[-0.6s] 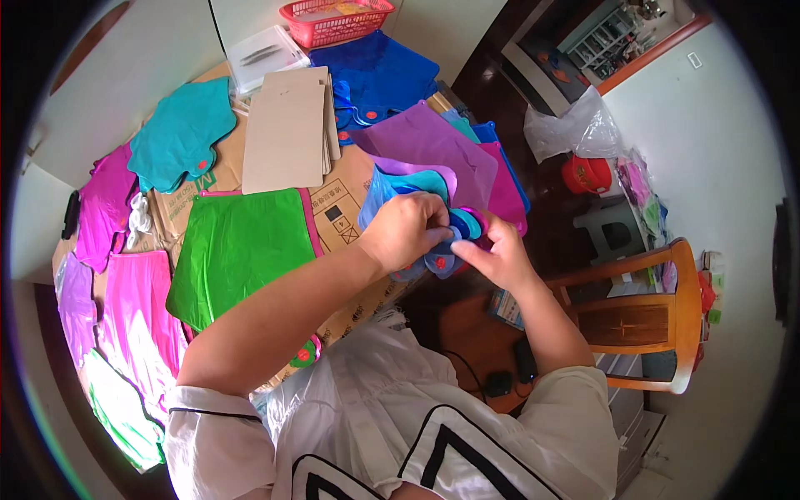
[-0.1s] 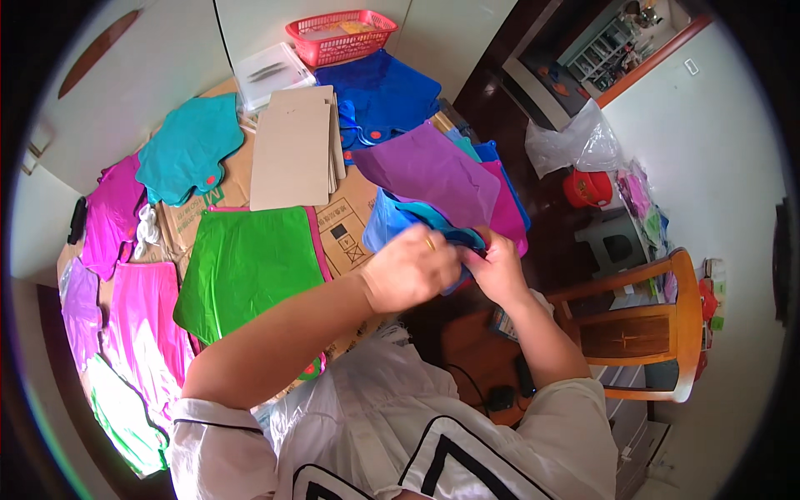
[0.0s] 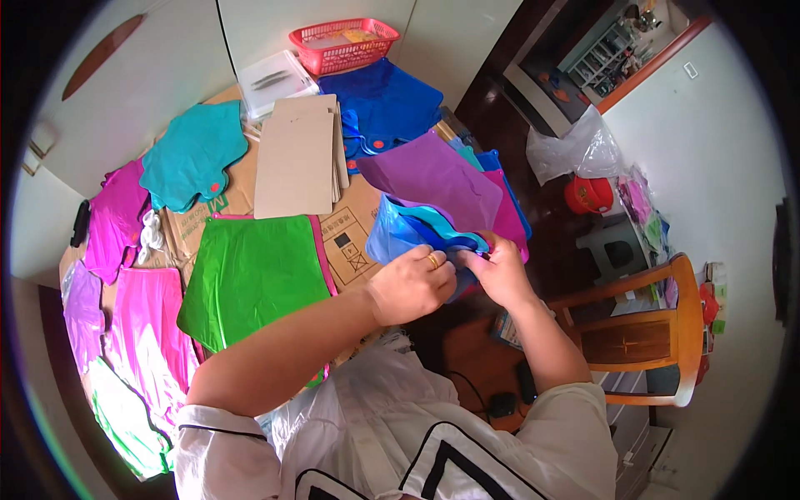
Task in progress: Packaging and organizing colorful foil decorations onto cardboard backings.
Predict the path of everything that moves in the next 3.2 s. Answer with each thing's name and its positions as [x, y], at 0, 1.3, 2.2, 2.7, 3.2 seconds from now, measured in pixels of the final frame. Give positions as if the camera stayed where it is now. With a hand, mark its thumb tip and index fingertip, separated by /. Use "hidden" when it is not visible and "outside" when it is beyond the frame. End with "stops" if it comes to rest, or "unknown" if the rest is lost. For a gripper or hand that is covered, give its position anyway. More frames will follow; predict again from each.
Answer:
bunch of multicolored foil balloons: [435, 200] [483, 71] [214, 321] [112, 266] [241, 305]
left hand: [435, 292]/[447, 278] [443, 268]/[442, 239] [303, 376]/[263, 343] [313, 380]/[299, 354] [294, 388]/[283, 371]
right hand: [461, 252]/[460, 241] [488, 60]/[476, 38] [272, 277]/[245, 268] [181, 235]/[149, 221] [314, 344]/[301, 337]

